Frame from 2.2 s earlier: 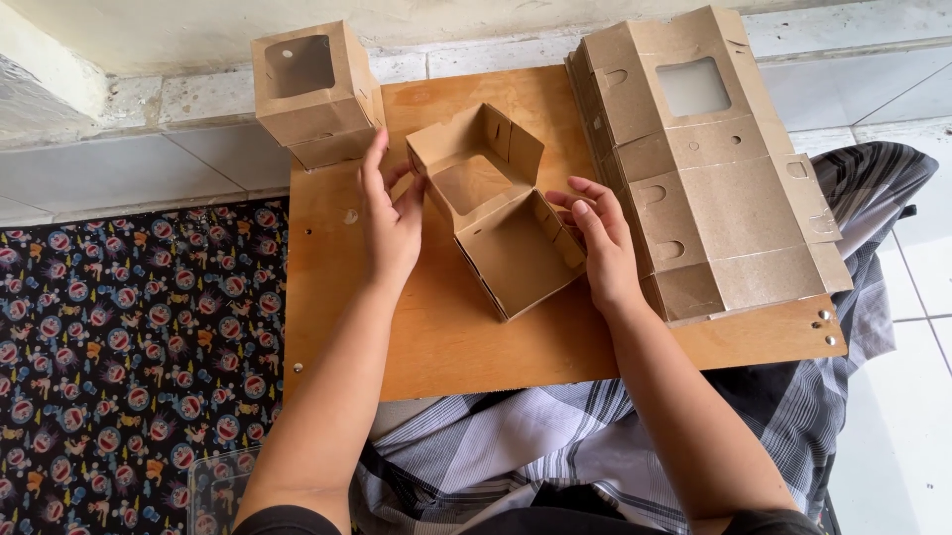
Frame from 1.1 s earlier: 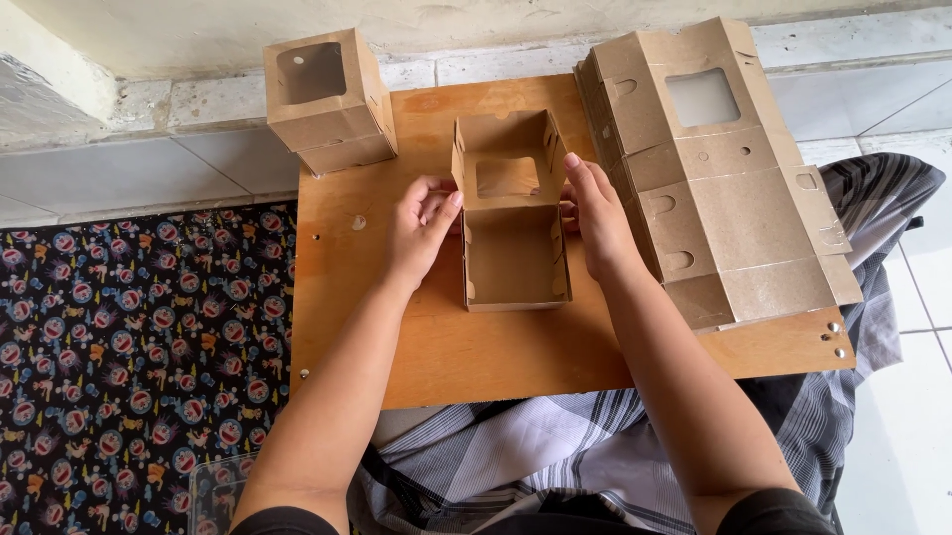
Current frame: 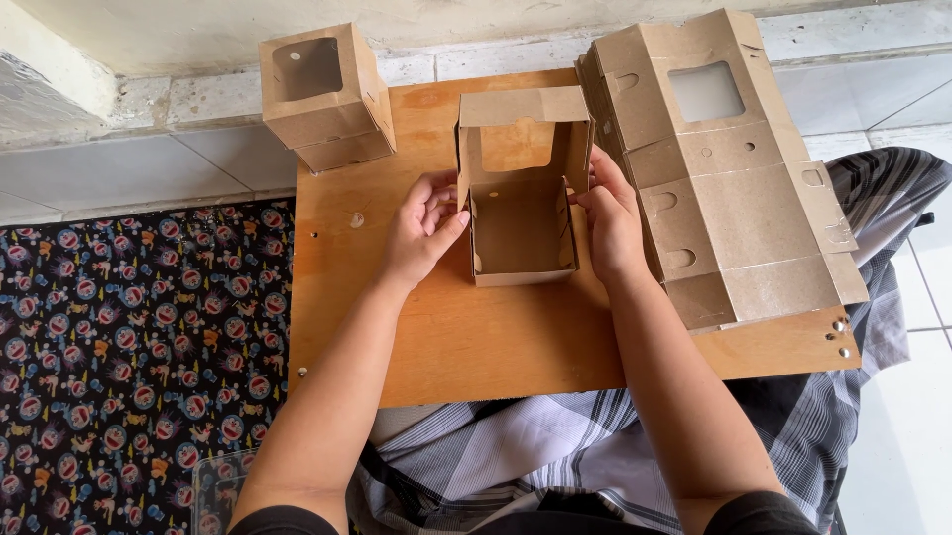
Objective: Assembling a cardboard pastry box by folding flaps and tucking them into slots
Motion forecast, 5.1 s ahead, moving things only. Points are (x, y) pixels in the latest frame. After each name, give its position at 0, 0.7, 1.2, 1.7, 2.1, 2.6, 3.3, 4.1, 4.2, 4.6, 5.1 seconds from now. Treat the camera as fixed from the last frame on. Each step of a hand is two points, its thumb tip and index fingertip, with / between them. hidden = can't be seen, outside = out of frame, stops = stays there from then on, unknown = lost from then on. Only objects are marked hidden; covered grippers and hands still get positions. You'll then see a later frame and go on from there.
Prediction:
left hand: (471, 215)/(464, 178) (463, 208)/(460, 175) (450, 201)/(459, 178) (455, 214)/(460, 171) (463, 221)/(468, 168) (468, 226)/(476, 175) (469, 227)/(475, 164) (468, 218)/(460, 146) (468, 218)/(462, 146) (465, 217)/(459, 145) (464, 214)/(453, 141)
right hand: (579, 204)/(568, 140) (577, 211)/(563, 159) (576, 212)/(567, 153) (562, 204)/(561, 148) (560, 192)/(568, 147) (586, 175)/(570, 152) (576, 165)/(564, 153) (572, 209)/(560, 151) (574, 194)/(560, 150) (573, 226)/(559, 152) (562, 195)/(566, 151)

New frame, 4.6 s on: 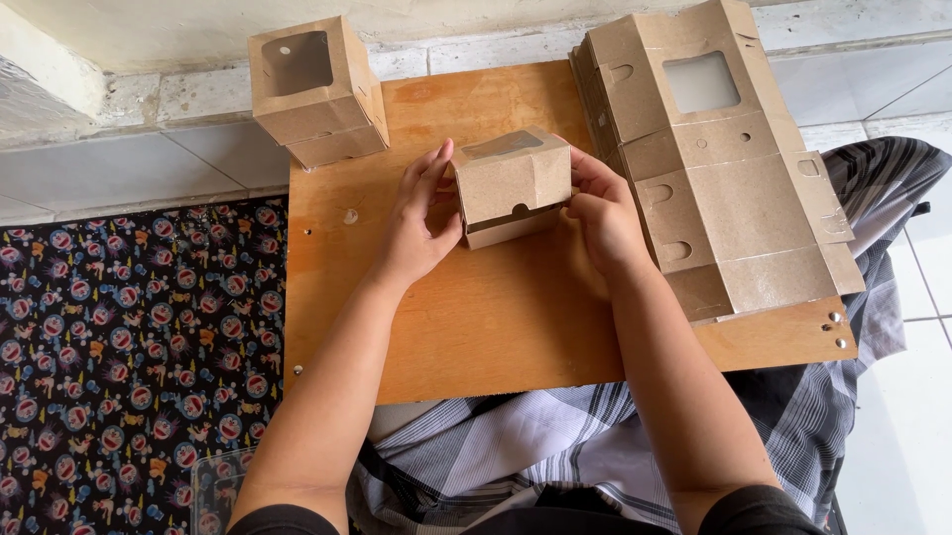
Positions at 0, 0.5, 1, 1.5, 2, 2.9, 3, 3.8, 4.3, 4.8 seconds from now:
brown cardboard pastry box with window lid: (513, 186) (511, 186) (505, 186) (506, 188) (504, 190) (503, 193) (503, 194) stops
left hand: (460, 213)/(452, 140) (458, 210)/(445, 136) (456, 210)/(450, 141) (452, 216)/(461, 151) (443, 218)/(461, 162) (478, 220)/(460, 173) (477, 223)/(460, 175) (483, 240)/(464, 190) (488, 264)/(463, 187) (484, 262)/(461, 185)
right hand: (568, 220)/(553, 146) (557, 189)/(560, 145) (564, 198)/(555, 164) (561, 169)/(551, 165) (553, 189)/(550, 165) (555, 216)/(548, 149) (554, 217)/(548, 149) (542, 222)/(515, 158) (540, 221)/(542, 141) (538, 209)/(549, 151)

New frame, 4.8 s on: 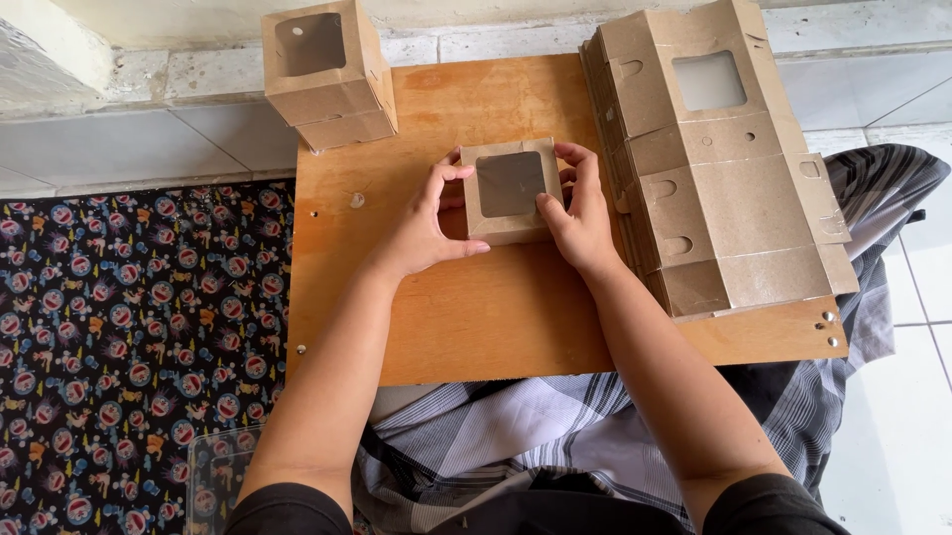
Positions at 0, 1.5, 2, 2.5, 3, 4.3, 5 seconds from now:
brown cardboard pastry box with window lid: (510, 190) (481, 124) (324, 15) (302, 12) stops
left hand: (488, 250)/(467, 173) (457, 181)/(424, 133) (321, 97)/(249, 38) (278, 83)/(248, 55) (284, 93)/(246, 58) (304, 110)/(260, 79) (305, 119)/(274, 90)
right hand: (542, 199)/(556, 142) (505, 184)/(538, 131) (375, 103)/(396, 7) (359, 107)/(364, 10) (357, 126)/(359, 29) (365, 133)/(386, 40) (372, 140)/(390, 51)

